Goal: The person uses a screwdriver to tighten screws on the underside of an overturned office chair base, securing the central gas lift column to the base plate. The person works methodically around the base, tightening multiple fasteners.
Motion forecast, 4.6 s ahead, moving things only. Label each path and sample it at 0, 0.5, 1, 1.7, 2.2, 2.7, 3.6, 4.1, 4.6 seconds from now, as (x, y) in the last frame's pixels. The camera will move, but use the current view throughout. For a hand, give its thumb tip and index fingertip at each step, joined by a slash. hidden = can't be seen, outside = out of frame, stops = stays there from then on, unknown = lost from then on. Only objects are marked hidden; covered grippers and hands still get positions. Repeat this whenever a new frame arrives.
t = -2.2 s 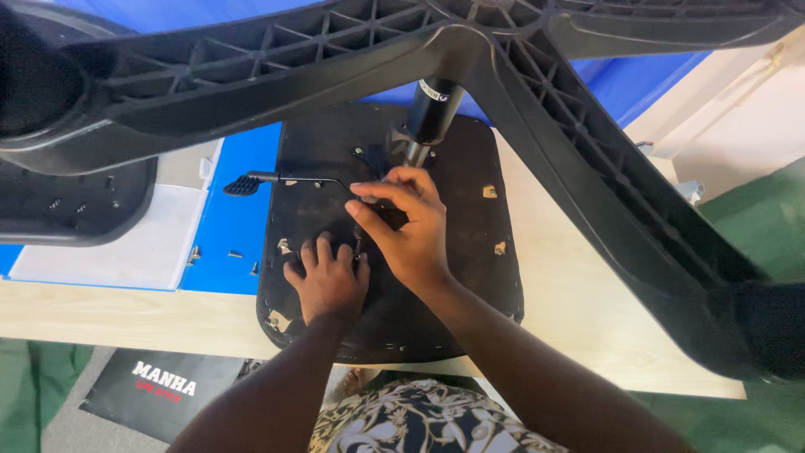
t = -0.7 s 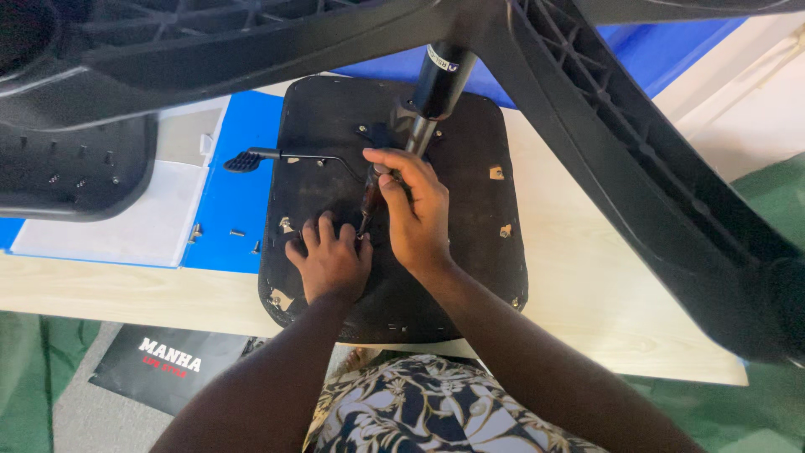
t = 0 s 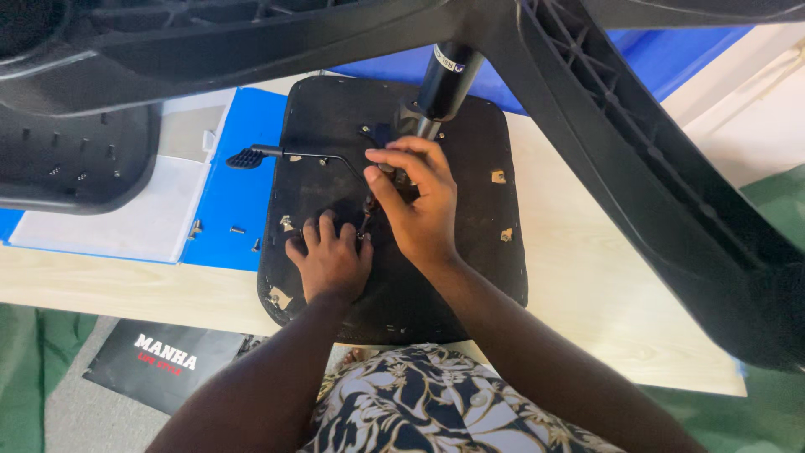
right hand: (372, 173)/(374, 156) (382, 170)/(369, 150) (380, 172)/(369, 146) (372, 173)/(364, 149) (377, 166)/(369, 142) (377, 163)/(369, 138) (367, 165)/(371, 141) (387, 157)/(374, 133) (384, 159)/(379, 128)

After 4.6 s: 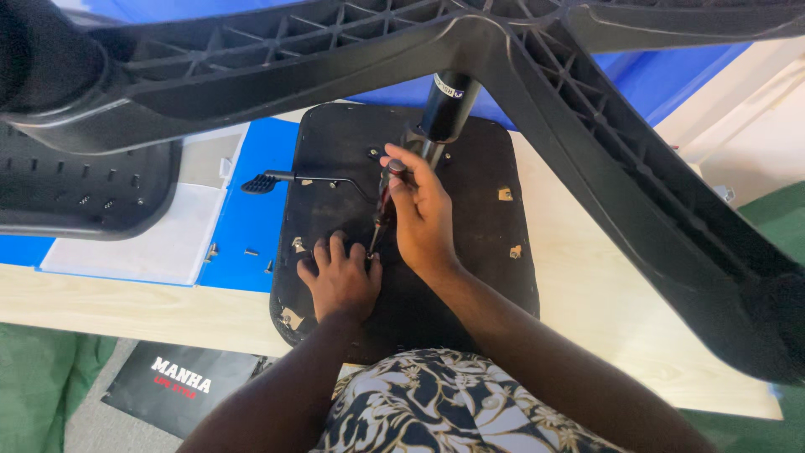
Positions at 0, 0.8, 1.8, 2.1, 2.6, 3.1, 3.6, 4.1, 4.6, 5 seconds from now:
right hand: (392, 179)/(387, 150) (377, 184)/(382, 160) (389, 175)/(376, 157) (382, 180)/(380, 150) (378, 182)/(376, 154) (386, 179)/(388, 153) (382, 178)/(380, 157) stops

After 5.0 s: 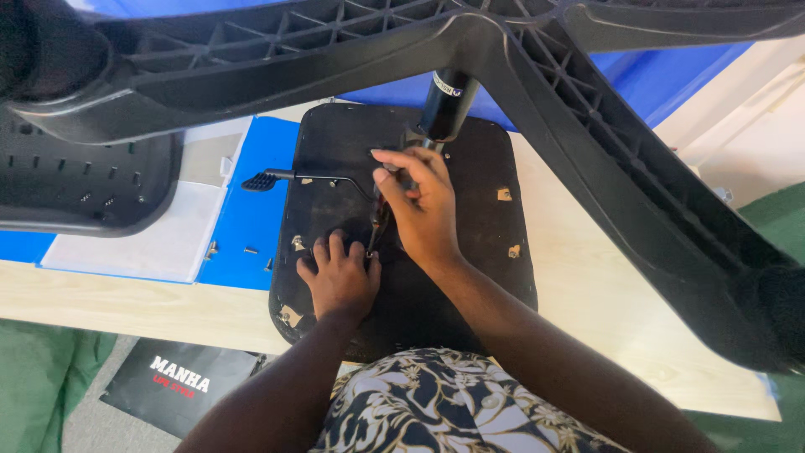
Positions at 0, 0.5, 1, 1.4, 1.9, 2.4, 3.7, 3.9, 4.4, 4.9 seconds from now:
screwdriver with dark red handle: (382, 208) (383, 208) (381, 208) (379, 209) (375, 211) (378, 208) (463, 215) (472, 225) (467, 232) (460, 233)
left hand: (374, 258)/(357, 253) (373, 258)/(357, 255) (373, 258)/(358, 255) (374, 258)/(358, 254) (375, 258)/(359, 253) (377, 258)/(359, 253) (372, 254)/(357, 248) (372, 247)/(358, 245) (389, 264)/(375, 260) (390, 271)/(380, 245)
right hand: (381, 178)/(377, 159) (389, 177)/(378, 158) (386, 174)/(376, 154) (377, 182)/(379, 153) (367, 188)/(369, 166) (381, 181)/(366, 164) (474, 193)/(485, 167) (483, 206)/(493, 181) (464, 226)/(480, 192) (460, 228)/(472, 198)

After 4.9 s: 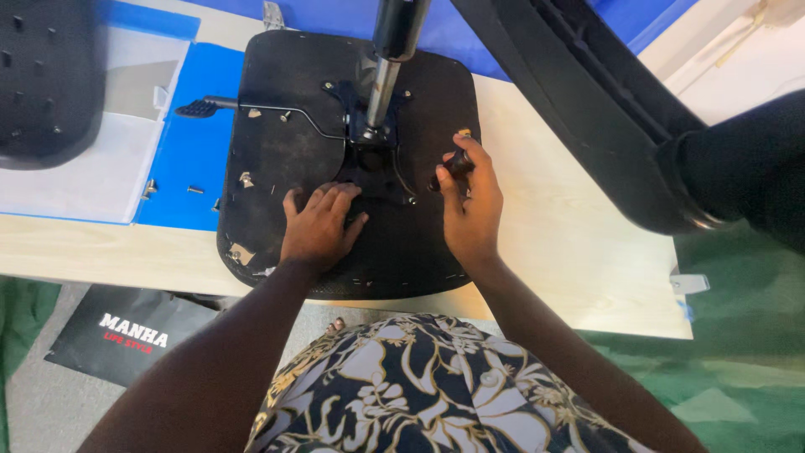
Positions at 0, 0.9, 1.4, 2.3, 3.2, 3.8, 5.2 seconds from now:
black star-shaped chair base: (535, 38) (535, 38) (535, 38) (535, 38) (535, 38) (531, 21) (534, 23)
left hand: (364, 218)/(355, 190) (409, 238)/(397, 195) (412, 239)/(400, 196) (413, 240)/(401, 197) (412, 226)/(405, 191) (436, 200)/(425, 193) (418, 221)/(417, 203)
right hand: (442, 173)/(457, 141) (464, 152)/(458, 148) (462, 145)/(462, 148) (464, 124)/(464, 152) (438, 153)/(452, 173) (446, 112)/(483, 90) (470, 137)/(453, 162)

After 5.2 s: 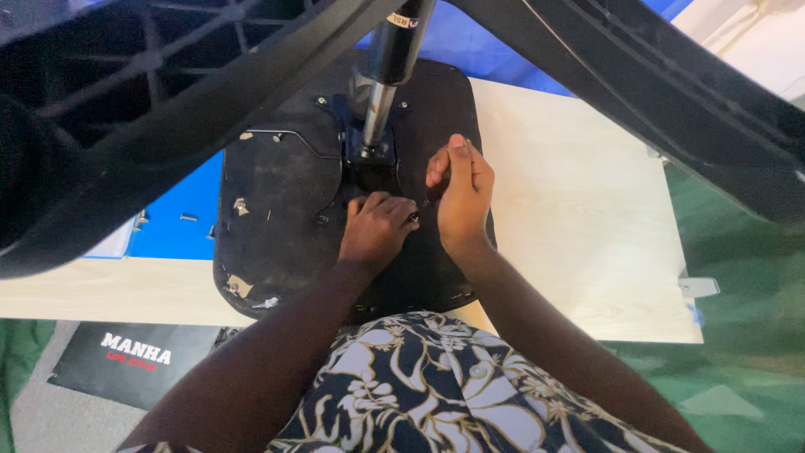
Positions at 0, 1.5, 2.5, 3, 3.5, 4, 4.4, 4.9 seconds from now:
left hand: (415, 226)/(412, 208) (423, 242)/(417, 221) stops
right hand: (459, 140)/(444, 166) (427, 169)/(455, 166) (453, 153)/(441, 144) (454, 160)/(450, 140) (436, 163)/(440, 145) (442, 165)/(442, 153) (458, 157)/(448, 144) (449, 163)/(451, 145)

